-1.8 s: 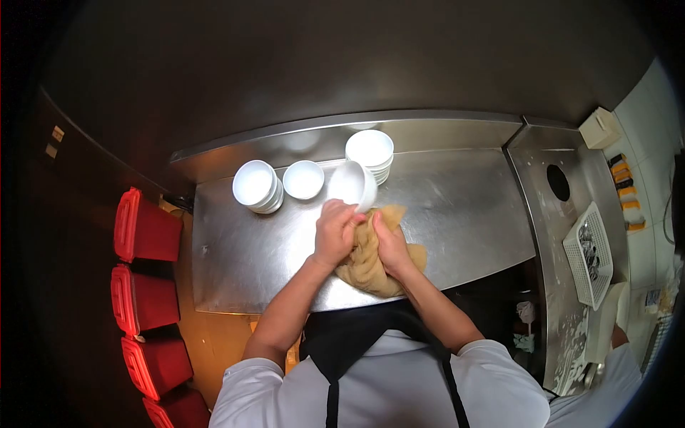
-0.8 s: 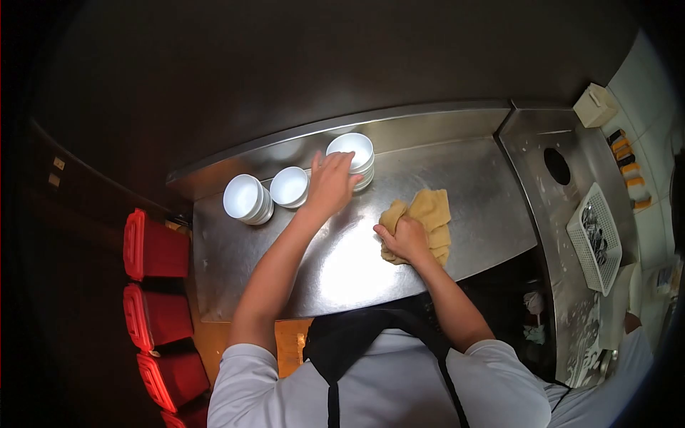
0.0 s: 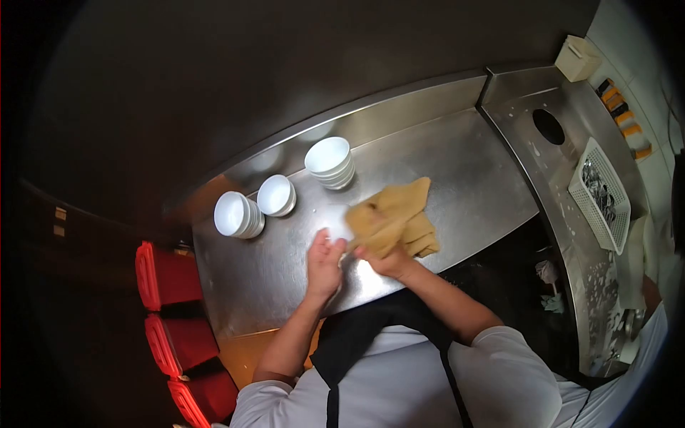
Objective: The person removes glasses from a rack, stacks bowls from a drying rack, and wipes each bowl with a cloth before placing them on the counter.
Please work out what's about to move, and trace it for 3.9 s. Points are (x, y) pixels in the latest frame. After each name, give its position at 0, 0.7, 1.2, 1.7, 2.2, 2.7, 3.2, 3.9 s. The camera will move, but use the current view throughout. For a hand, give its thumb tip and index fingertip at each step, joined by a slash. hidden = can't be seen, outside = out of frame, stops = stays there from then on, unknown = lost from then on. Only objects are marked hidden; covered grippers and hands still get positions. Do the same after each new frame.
tan cloth: (393, 218) (363, 247) (371, 247) (384, 246) (400, 257) (431, 202) (470, 162) (488, 152)
small white bowl: (336, 227) (343, 217) (349, 210) (356, 217) (382, 205) (413, 165) (283, 180) (273, 192)
left hand: (339, 241)/(337, 224) (354, 254)/(358, 243) (352, 208)/(347, 191) (348, 200)/(348, 189) (380, 190)/(373, 184) (405, 155)/(406, 157) (293, 182)/(292, 181) (315, 159)/(304, 165)
right hand: (357, 243)/(359, 226) (343, 220)/(339, 210) (363, 235)/(358, 223) (381, 239)/(364, 232) (396, 237)/(377, 229) (441, 140)/(432, 141) (501, 121)/(491, 118) (517, 119)/(506, 114)

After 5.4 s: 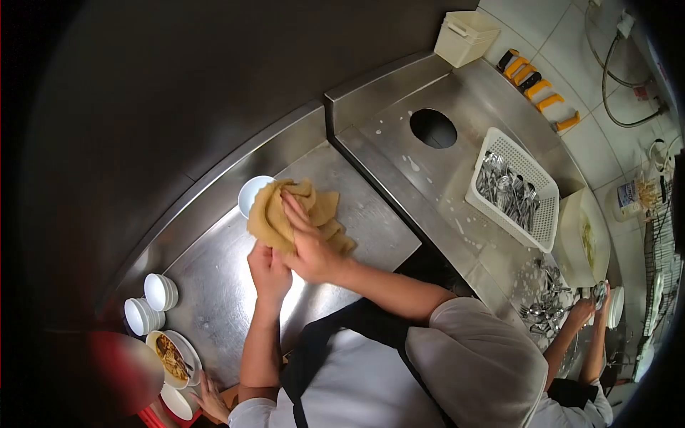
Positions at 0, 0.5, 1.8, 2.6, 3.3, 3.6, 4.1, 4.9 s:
tan cloth: (289, 216) (289, 230) (302, 266) (300, 277) (289, 256) (304, 240) (313, 221) (288, 242)
small white bowl: hidden (282, 241) (269, 236) (236, 240) (153, 271) (145, 294) stops
small white bowl: (255, 195) (255, 195) (255, 195) (255, 195) (255, 195) (255, 195) (257, 200) (265, 221)
left hand: (280, 236)/(285, 227) (291, 261)/(294, 250) (245, 243)/(256, 231) (234, 259)/(234, 238) (165, 277)/(163, 268) (160, 290)/(156, 286) (246, 226)/(231, 213) (256, 247)/(261, 233)
right hand: (277, 243)/(278, 212) (278, 218)/(272, 207) (292, 198)/(290, 205) (273, 221)/(270, 229) (296, 228)/(291, 226) (331, 189)/(316, 189) (336, 172)/(320, 170) (276, 204)/(261, 207)

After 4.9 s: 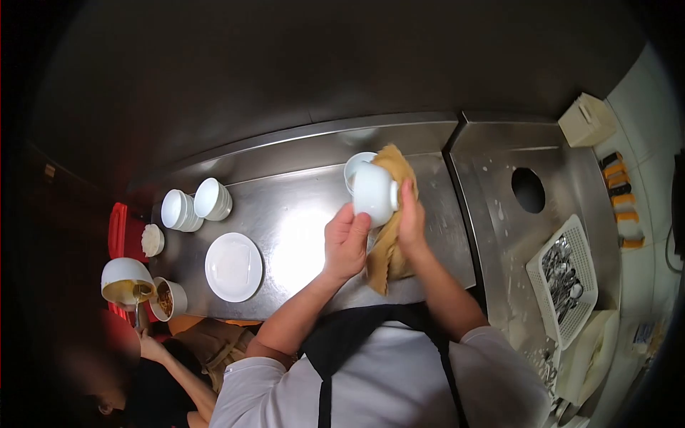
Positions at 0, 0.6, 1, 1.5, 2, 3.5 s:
tan cloth: (390, 225) (374, 247) (372, 234) (358, 255) (370, 242) (341, 248)
small white bowl: (374, 195) (348, 202) (331, 216) (326, 219) (333, 228) (292, 189)
left hand: (367, 214)/(376, 205) (323, 199)/(328, 180) (326, 207)/(333, 185) (308, 199)/(331, 195) (323, 208)/(342, 205) (307, 214)/(306, 203)
right hand: (400, 186)/(380, 181) (376, 187)/(364, 185) (333, 258)/(332, 227) (352, 221)/(349, 211) (329, 256)/(330, 244) (340, 203)/(330, 208)

